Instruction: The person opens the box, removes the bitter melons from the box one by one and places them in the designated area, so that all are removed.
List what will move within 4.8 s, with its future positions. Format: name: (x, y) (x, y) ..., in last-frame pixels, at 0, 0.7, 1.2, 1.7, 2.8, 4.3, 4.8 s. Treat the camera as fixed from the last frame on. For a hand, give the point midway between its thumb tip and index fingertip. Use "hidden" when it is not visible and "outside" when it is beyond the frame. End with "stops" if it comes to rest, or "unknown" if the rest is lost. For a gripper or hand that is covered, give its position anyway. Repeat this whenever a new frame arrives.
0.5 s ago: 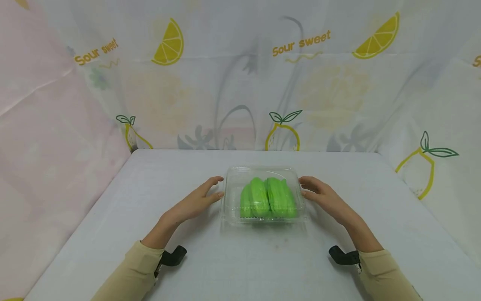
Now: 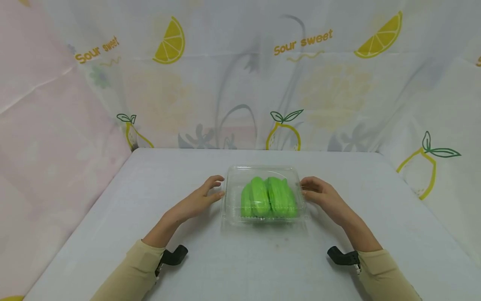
right hand: (296, 188) (297, 190) (297, 192) (297, 194) (293, 197) stops

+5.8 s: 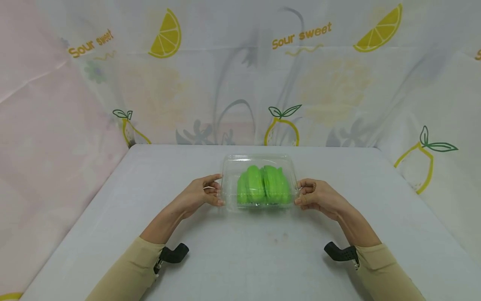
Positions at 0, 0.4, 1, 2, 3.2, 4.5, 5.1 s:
left hand: (218, 189) (218, 189) (218, 189) (218, 189) (218, 193) stops

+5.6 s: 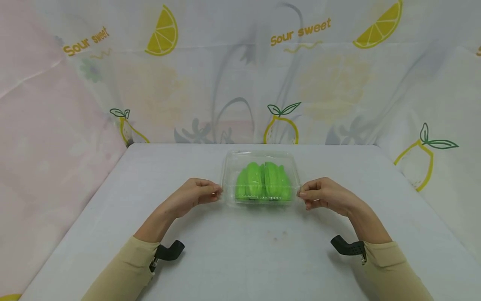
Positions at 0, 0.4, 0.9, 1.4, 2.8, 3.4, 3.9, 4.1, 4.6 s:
right hand: (296, 198) (295, 189) (297, 183) (299, 183) (299, 161) (299, 156) (297, 152) (297, 150) (295, 148)

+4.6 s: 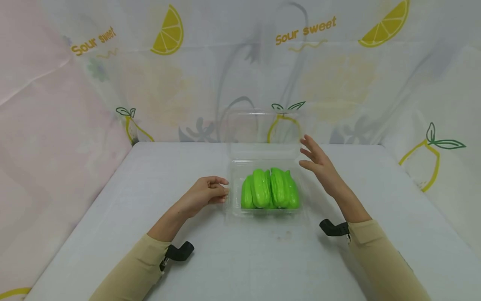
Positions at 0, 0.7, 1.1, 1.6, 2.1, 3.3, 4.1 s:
clear plastic clamshell box: (266, 177) (266, 177) (267, 180) (268, 182) (268, 185) stops
left hand: (224, 188) (224, 188) (224, 190) (225, 193) (225, 196) stops
right hand: (299, 147) (295, 153) (295, 155) (296, 158) (296, 161) (299, 162) (292, 166)

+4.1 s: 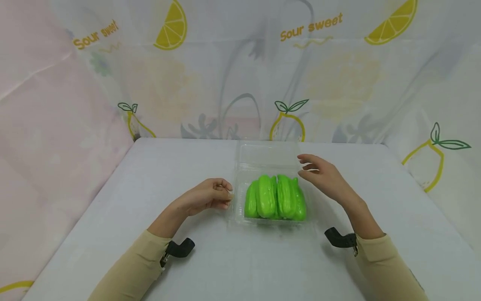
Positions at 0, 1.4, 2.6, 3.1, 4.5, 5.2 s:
green bitter melon: (285, 196) (286, 195) (286, 192) (290, 184) (316, 167) (313, 168)
right hand: (295, 164) (274, 195) (283, 190) (290, 184) (315, 166) (314, 167)

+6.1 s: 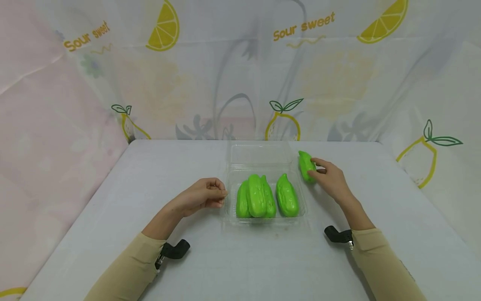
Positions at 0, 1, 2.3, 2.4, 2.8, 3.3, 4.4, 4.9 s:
right hand: (307, 166) (303, 159) (263, 180) (260, 182) (255, 187) (248, 193) (248, 201) (252, 196)

